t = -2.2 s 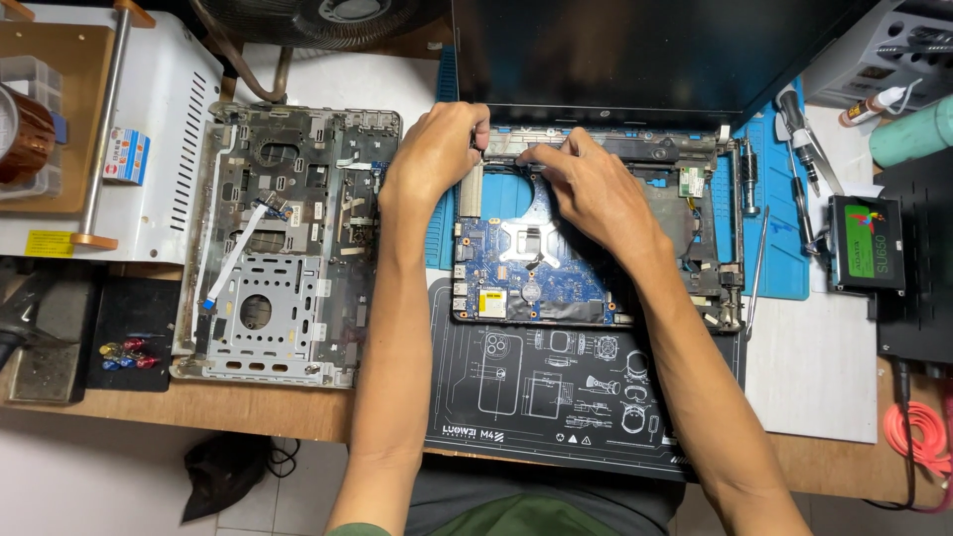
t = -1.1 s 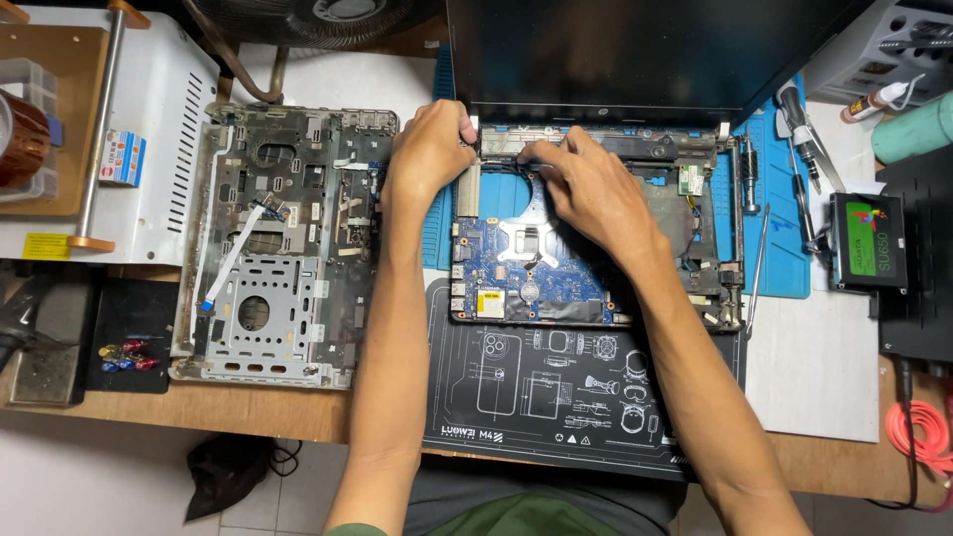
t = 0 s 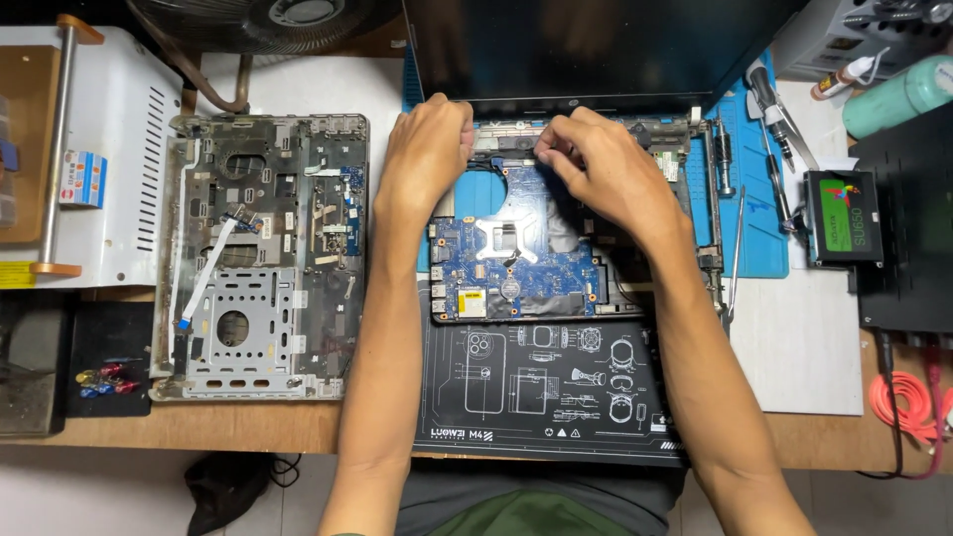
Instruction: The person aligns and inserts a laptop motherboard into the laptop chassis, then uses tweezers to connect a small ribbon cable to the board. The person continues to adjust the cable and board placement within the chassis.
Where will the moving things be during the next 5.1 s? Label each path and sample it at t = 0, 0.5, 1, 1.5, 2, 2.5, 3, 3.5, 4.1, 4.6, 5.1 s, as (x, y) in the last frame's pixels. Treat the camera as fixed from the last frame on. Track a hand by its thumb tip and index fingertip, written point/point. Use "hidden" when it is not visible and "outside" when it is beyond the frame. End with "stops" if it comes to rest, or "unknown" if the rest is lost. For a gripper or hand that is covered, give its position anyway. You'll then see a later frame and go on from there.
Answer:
metal tweezers: (795, 138) (795, 138) (795, 138) (805, 121) (900, 79) (786, 62) (601, 74) (547, 112) (532, 126) (522, 133) (509, 138)
thin black cable: (494, 161) (508, 156) (522, 151) hidden hidden hidden hidden (488, 164) stops
left hand: (444, 145)/(462, 154) (471, 152)/(477, 167) (507, 150)/(501, 159) (593, 148)/(581, 156) (593, 147)/(585, 154) (579, 141)/(568, 141) (564, 139)/(573, 148) (481, 139)/(484, 143) (472, 144)/(473, 161) (454, 137)/(466, 141) (439, 144)/(447, 152)
right hand: (548, 155)/(549, 158) (574, 152)/(581, 160) (871, 137)/(825, 130) (814, 139)/(800, 137) (868, 69)/(880, 71) (822, 14)/(832, 29) (561, 110)/(557, 94) (528, 127)/(529, 113) (512, 142)/(512, 133) (509, 143)/(507, 139) (511, 151)/(502, 154)

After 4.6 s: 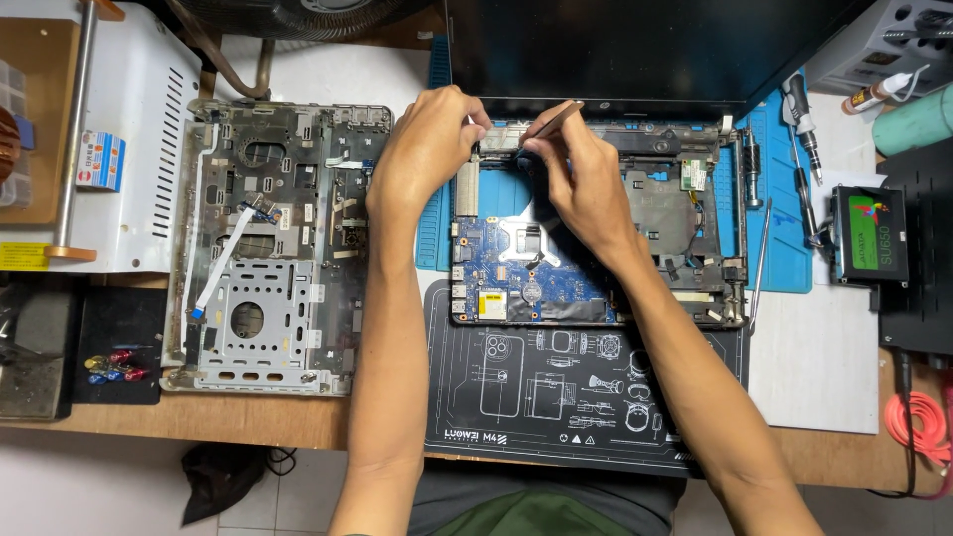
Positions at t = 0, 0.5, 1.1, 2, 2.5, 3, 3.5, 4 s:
metal tweezers: (548, 128) (534, 133) (558, 114) (532, 130) (536, 123) (538, 120) (537, 119) (529, 133)
left hand: (474, 130)/(485, 134) (457, 136)/(465, 144) (449, 140)/(460, 148) (448, 140)/(466, 155) (448, 142)/(461, 145) (453, 146)/(464, 145) (463, 154)/(462, 143) (470, 152)/(467, 138)
right hand: (533, 138)/(532, 134) (534, 146)/(525, 149) (537, 129)/(536, 119) (532, 139)/(524, 144) (523, 135)/(526, 139) (522, 134)/(523, 136) (520, 130)/(520, 129) (505, 141)/(505, 142)

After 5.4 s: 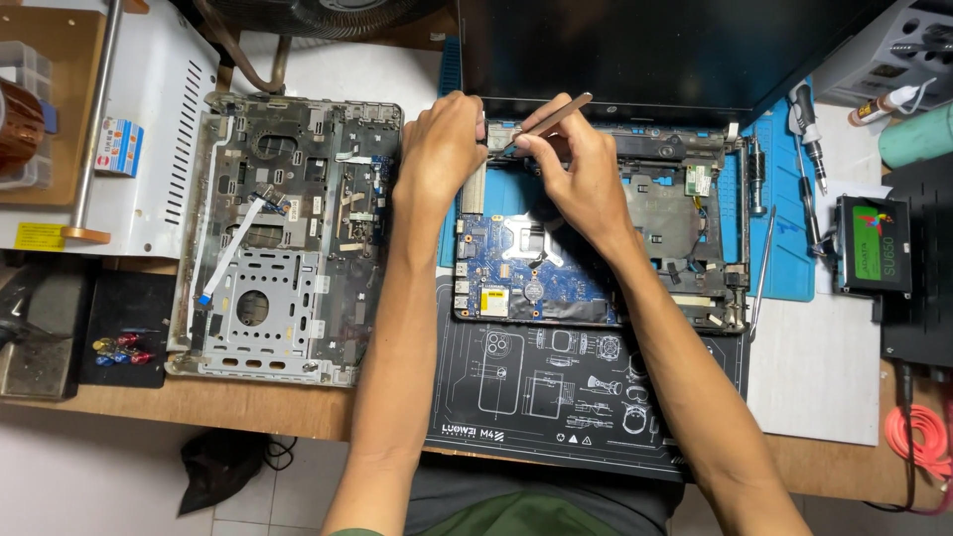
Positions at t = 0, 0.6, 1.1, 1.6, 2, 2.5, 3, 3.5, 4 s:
metal tweezers: (543, 125) (590, 104) (577, 113) (607, 100) (600, 106) (594, 112) (597, 113) (599, 111) (599, 101)
thin black cable: (509, 161) (511, 161) (512, 162) (511, 164) (526, 168) (531, 169) (533, 172) stops
left hand: (466, 145)/(475, 139) (458, 144)/(475, 127) (463, 148)/(471, 140) (475, 135)/(480, 159) (511, 155)/(523, 163) (520, 157)/(534, 165) (526, 158)/(540, 166) stops
right hand: (521, 133)/(522, 131) (560, 115)/(559, 111) (551, 126)/(551, 119) (581, 111)/(583, 104) (572, 119)/(576, 116) (568, 125)/(572, 121) (570, 123)/(574, 126) (572, 121)/(576, 124) (587, 128)/(580, 130)

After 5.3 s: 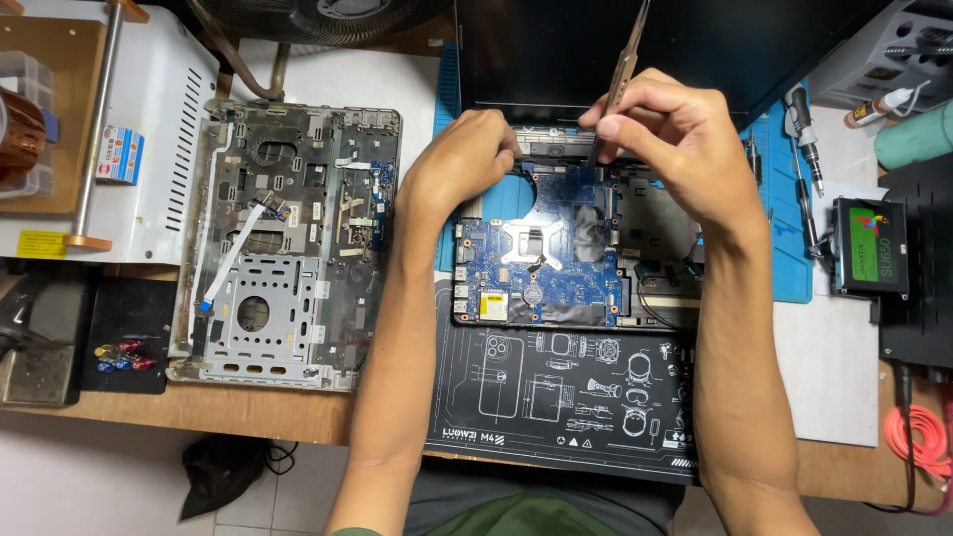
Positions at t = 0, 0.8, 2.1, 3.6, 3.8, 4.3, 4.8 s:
metal tweezers: (622, 74) (611, 82) (603, 93) (597, 103) (590, 115) (645, 118) (652, 131)
left hand: (504, 155)/(514, 163) (500, 159)/(520, 170) (503, 165)/(510, 183) (514, 164)/(518, 174) (517, 168)/(518, 178) (525, 171)/(518, 180) (525, 172)/(518, 179)
right hand: (597, 126)/(602, 134) (582, 126)/(591, 125) (573, 138)/(592, 139) (571, 143)/(588, 146) (568, 148)/(583, 161) (628, 136)/(649, 146) (638, 143)/(660, 161)

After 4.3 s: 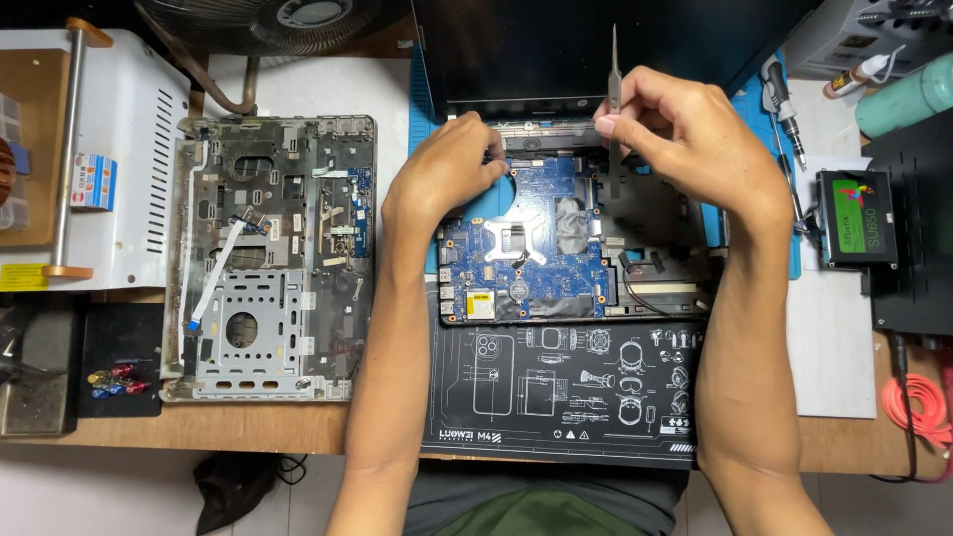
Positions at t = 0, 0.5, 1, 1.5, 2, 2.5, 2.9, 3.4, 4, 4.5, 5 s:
metal tweezers: (614, 104) (622, 117) (776, 163) (725, 142) (705, 151) (691, 141) (665, 140) (541, 210) (513, 196) (511, 199) (497, 227)
small green wireless card: hidden hidden (680, 168) (680, 168) (680, 169) (676, 161) (630, 160) (515, 241) (495, 235) (495, 240) (484, 267)
thin black cable: (509, 176) (510, 178) (517, 171) (495, 160) stops
left hand: (503, 166)/(497, 175) (503, 168)/(497, 174) (521, 169)/(511, 161) (627, 217)/(628, 198) (632, 227)/(636, 205) (597, 178)/(608, 154) (557, 133)/(562, 110) (512, 119)/(514, 92) (426, 41)/(433, 43) (431, 257)/(444, 251) (449, 288)/(470, 275)
right hand: (598, 123)/(620, 133) (609, 130)/(633, 146) (756, 149)/(795, 175) (711, 166)/(733, 178) (679, 184)/(702, 181) (674, 178)/(695, 172) (634, 168)/(658, 171) (523, 246)/(532, 247) (503, 236)/(501, 223) (500, 235)/(503, 225) (488, 259)/(491, 257)

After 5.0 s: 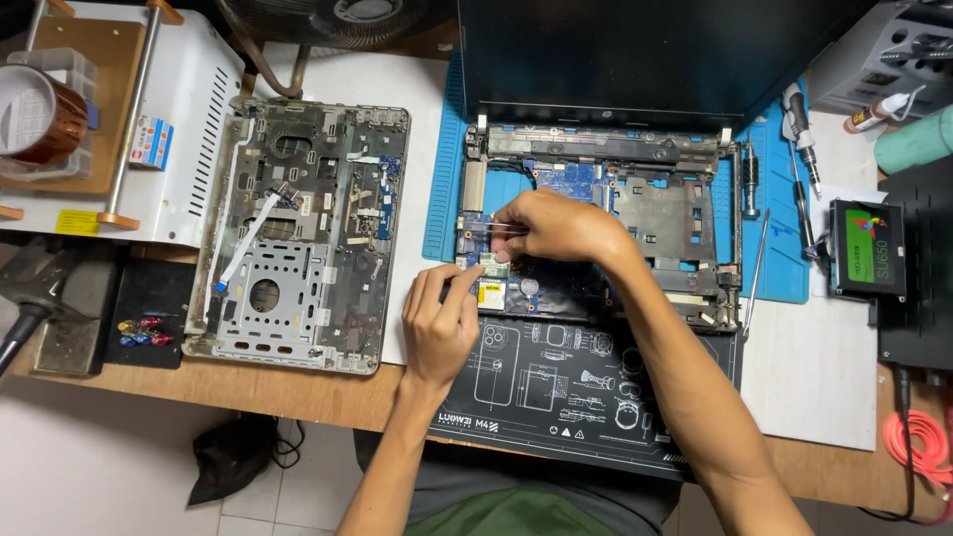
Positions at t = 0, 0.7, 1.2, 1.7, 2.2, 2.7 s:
metal tweezers: (511, 229) (504, 226) (501, 229) (500, 232) (525, 210) hidden
right hand: (498, 259)/(502, 258) (492, 260)/(497, 244) (496, 260)/(498, 241) (499, 258)/(497, 235) (511, 230)/(518, 222) (520, 207)/(532, 221)

